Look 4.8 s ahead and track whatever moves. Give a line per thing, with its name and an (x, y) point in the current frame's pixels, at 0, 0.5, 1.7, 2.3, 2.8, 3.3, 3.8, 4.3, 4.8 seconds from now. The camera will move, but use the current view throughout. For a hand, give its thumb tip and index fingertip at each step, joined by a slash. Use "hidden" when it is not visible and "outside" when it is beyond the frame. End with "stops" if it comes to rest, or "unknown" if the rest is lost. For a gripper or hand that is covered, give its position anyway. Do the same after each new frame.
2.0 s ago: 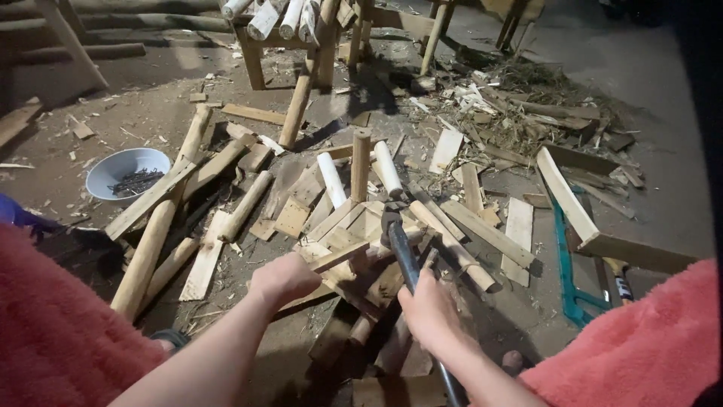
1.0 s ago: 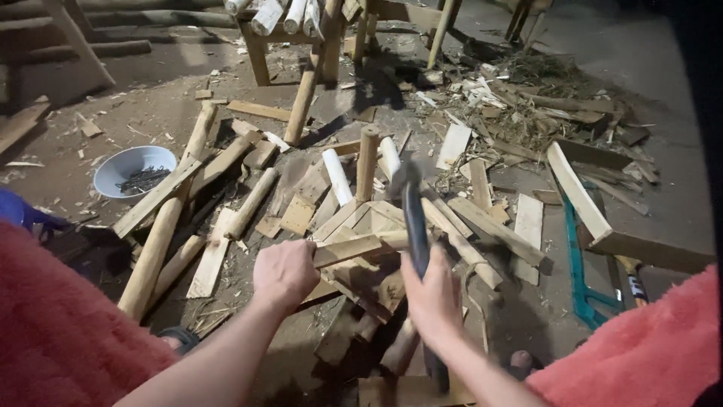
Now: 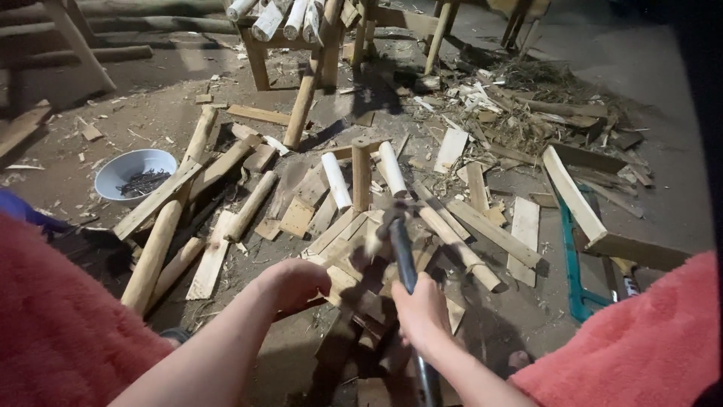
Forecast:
claw hammer with black handle: (409, 277) (428, 298) (353, 236) stops
short flat wooden slat: (337, 258) (355, 234) (416, 242) (414, 240) (413, 235) (421, 232) (413, 214) (403, 253) (358, 274)
short pale round wooden leg: (378, 240) (397, 214) (443, 201) (440, 192) (445, 182) (419, 188) (426, 189) (416, 195) (441, 207)
left hand: (320, 287)/(315, 288) (366, 256)/(343, 256) (403, 269)/(389, 264) (408, 271)/(390, 289) (414, 265)/(394, 260) (422, 244)/(397, 257) (416, 216)/(411, 242) (391, 246)/(399, 269) (400, 234)/(380, 288)
right hand: (402, 287)/(404, 293) (419, 290)/(414, 292) (453, 213)/(433, 222) (449, 204)/(434, 215) (452, 193)/(436, 207) (442, 198)/(413, 224) (439, 186)/(426, 206) (429, 197)/(410, 204) (433, 191)/(421, 213)

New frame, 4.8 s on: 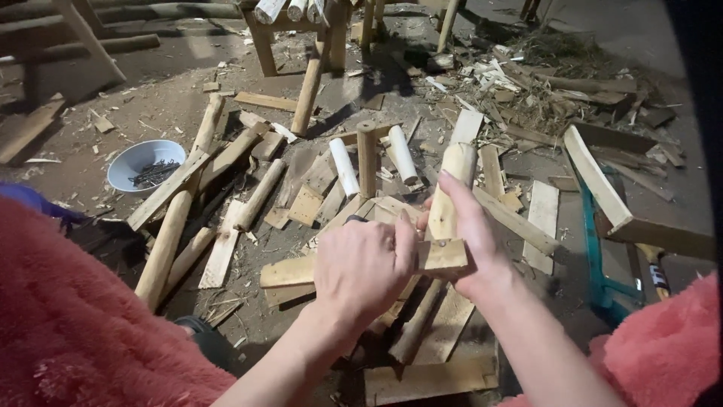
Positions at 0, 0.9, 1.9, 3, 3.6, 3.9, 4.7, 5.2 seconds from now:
claw hammer with black handle: (356, 219) (356, 219) (391, 288) (430, 280) (433, 242) (417, 259) (407, 224) (424, 215)
short flat wooden slat: (364, 262) (404, 245) (344, 247) (340, 249) (360, 253) hidden hidden (365, 241)
short pale round wooden leg: (452, 190) (482, 213) (364, 195) (354, 214) (366, 224) (367, 224) (354, 218) (386, 217)
left hand: (406, 220)/(386, 276) (420, 257)/(404, 247) (344, 225)/(350, 223) (344, 274)/(343, 280) (356, 273)/(367, 281) (361, 265)/(368, 271) (344, 260)/(356, 272) (350, 257)/(356, 262)
right hand: (443, 172)/(431, 196) (480, 188)/(470, 205) (412, 268)/(414, 280) (423, 259)/(436, 267) (409, 255)/(409, 257) (400, 273)/(396, 277) (402, 244)/(398, 271) (423, 226)/(413, 254)

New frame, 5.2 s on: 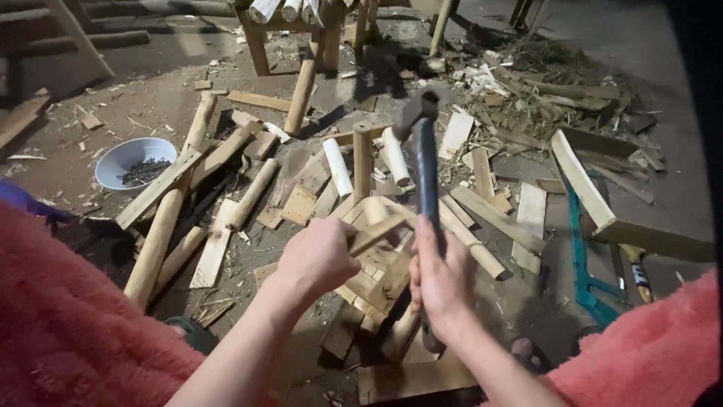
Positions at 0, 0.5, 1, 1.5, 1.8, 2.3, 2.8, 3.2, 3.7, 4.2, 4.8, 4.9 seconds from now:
claw hammer with black handle: (429, 209) (427, 236) (437, 185) (409, 266) (408, 263) (414, 269) (408, 249) (420, 210) (409, 264) (420, 250) (395, 278) (399, 267)
short flat wooden slat: (364, 239) (327, 247) (328, 246) (327, 242) (331, 245) (330, 250) (331, 241) (333, 245) (331, 237) (349, 239) (343, 237) (340, 232)
short pale round wooden leg: (384, 215) (389, 224) (392, 220) (389, 210) (390, 210) (387, 217) (380, 216) (383, 217) (380, 205) (378, 222) (363, 234) (363, 228)
left hand: (349, 254)/(354, 259) (314, 261)/(305, 272) (304, 260)/(304, 262) (304, 254)/(300, 256) (325, 260)/(305, 263) (306, 248)/(302, 256) (337, 249)/(306, 269) (331, 247)/(307, 275) (332, 245)/(305, 276) (351, 248)/(349, 260) (346, 242)/(357, 253) (344, 238)/(352, 251)
right hand: (421, 223)/(411, 251) (420, 240)/(412, 270) (422, 218)/(411, 237) (398, 261)/(396, 294) (399, 259)/(400, 294) (404, 264)/(410, 294) (398, 249)/(402, 284) (408, 222)/(404, 248) (401, 264)/(404, 297) (409, 249)/(411, 284) (391, 274)/(393, 300) (392, 271)/(394, 296)

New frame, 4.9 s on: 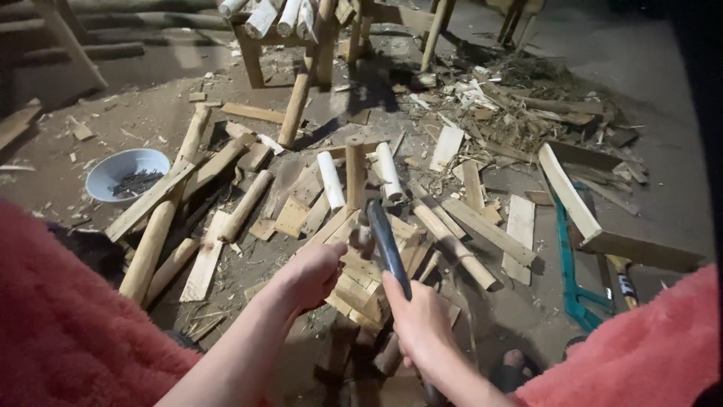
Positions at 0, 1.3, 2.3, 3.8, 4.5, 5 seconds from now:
claw hammer with black handle: (396, 277) (415, 242) (428, 238) (418, 258) (406, 285) (408, 285)
short flat wooden slat: (339, 241) (338, 236) (356, 247) (298, 181) (337, 210) (299, 219)
short pale round wooden leg: (361, 237) (370, 219) (382, 218) (353, 234) stops
left hand: (343, 247)/(350, 260) (342, 240)/(344, 250) (335, 271)/(328, 262) (327, 227)/(327, 229) (347, 217)/(366, 232) (295, 233)/(310, 244)
right hand: (390, 280)/(392, 306) (400, 261)/(402, 260) (408, 253)/(412, 251) (422, 284)/(422, 239) (399, 294)/(393, 270) (394, 297)/(397, 293)

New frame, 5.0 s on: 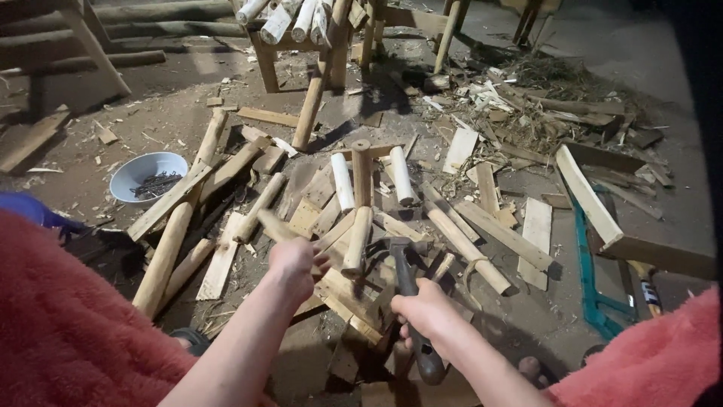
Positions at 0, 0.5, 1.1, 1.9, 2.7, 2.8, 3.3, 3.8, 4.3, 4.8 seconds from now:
claw hammer with black handle: (410, 294) (414, 304) (409, 309) (400, 308) (418, 282) (425, 281) (418, 298) (447, 277) (462, 256) (393, 297)
short flat wooden slat: (285, 234) (281, 259) (334, 270) (334, 270) (334, 270) (334, 270) hidden hidden hidden hidden
short pale round wooden leg: (357, 240) (357, 240) (370, 243) (316, 217) (298, 230) (285, 238) stops
wooden stool seat with one upright leg: (364, 280) (364, 280) (364, 280) (364, 280) (364, 280) (364, 280) (364, 280) (385, 274) (390, 243) (402, 255)
left hand: (297, 242)/(312, 252) (264, 263)/(258, 256) (349, 260)/(336, 256) (290, 238)/(305, 244) (307, 248)/(289, 248) (317, 233)/(298, 224) (372, 174)/(371, 139) (358, 186)/(356, 161) (369, 181)/(353, 180) (333, 181)/(326, 196)
right hand: (396, 307)/(400, 302) (407, 321)/(407, 311) (419, 343)/(405, 329) (398, 330)/(391, 317) (404, 293)/(401, 286) (411, 291)/(404, 291) (411, 316)/(409, 311) (433, 294)/(433, 295) (441, 262)/(444, 268) (384, 310)/(381, 319)

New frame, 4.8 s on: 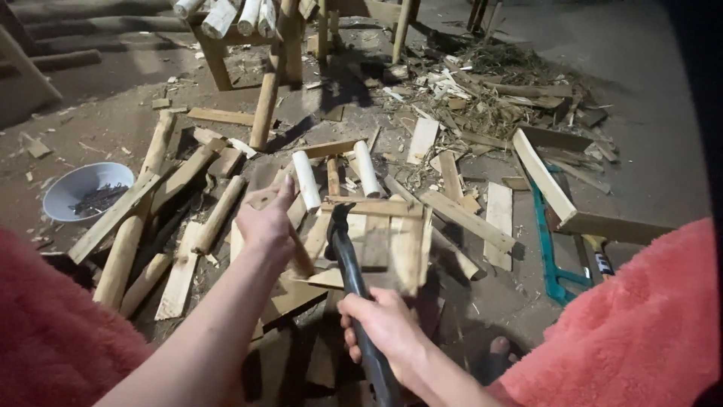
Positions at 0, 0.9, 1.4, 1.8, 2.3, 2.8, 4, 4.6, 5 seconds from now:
claw hammer with black handle: (356, 292) (350, 298) (343, 244) (350, 282) (336, 292) (334, 292) (359, 190) (356, 218) (358, 278)
wooden stool seat with one upright leg: (367, 249) (357, 261) (350, 253) (355, 250) (358, 260) (355, 261) (346, 268) (368, 254) (382, 251)
left hand: (290, 179)/(284, 195) (286, 198)/(304, 205) (245, 202)/(270, 218) (245, 210)/(264, 225) (239, 225)/(261, 246) (236, 221)/(259, 242) (300, 231)/(286, 232) (304, 224)/(295, 233) (305, 230)/(295, 233)
right hand: (347, 306)/(345, 315) (355, 317)/(337, 293) (338, 273)/(342, 223) (347, 295)/(344, 250) (344, 313)/(335, 267) (332, 296)/(332, 249) (346, 221)/(364, 166) (347, 241)/(360, 193) (348, 289)/(346, 271)

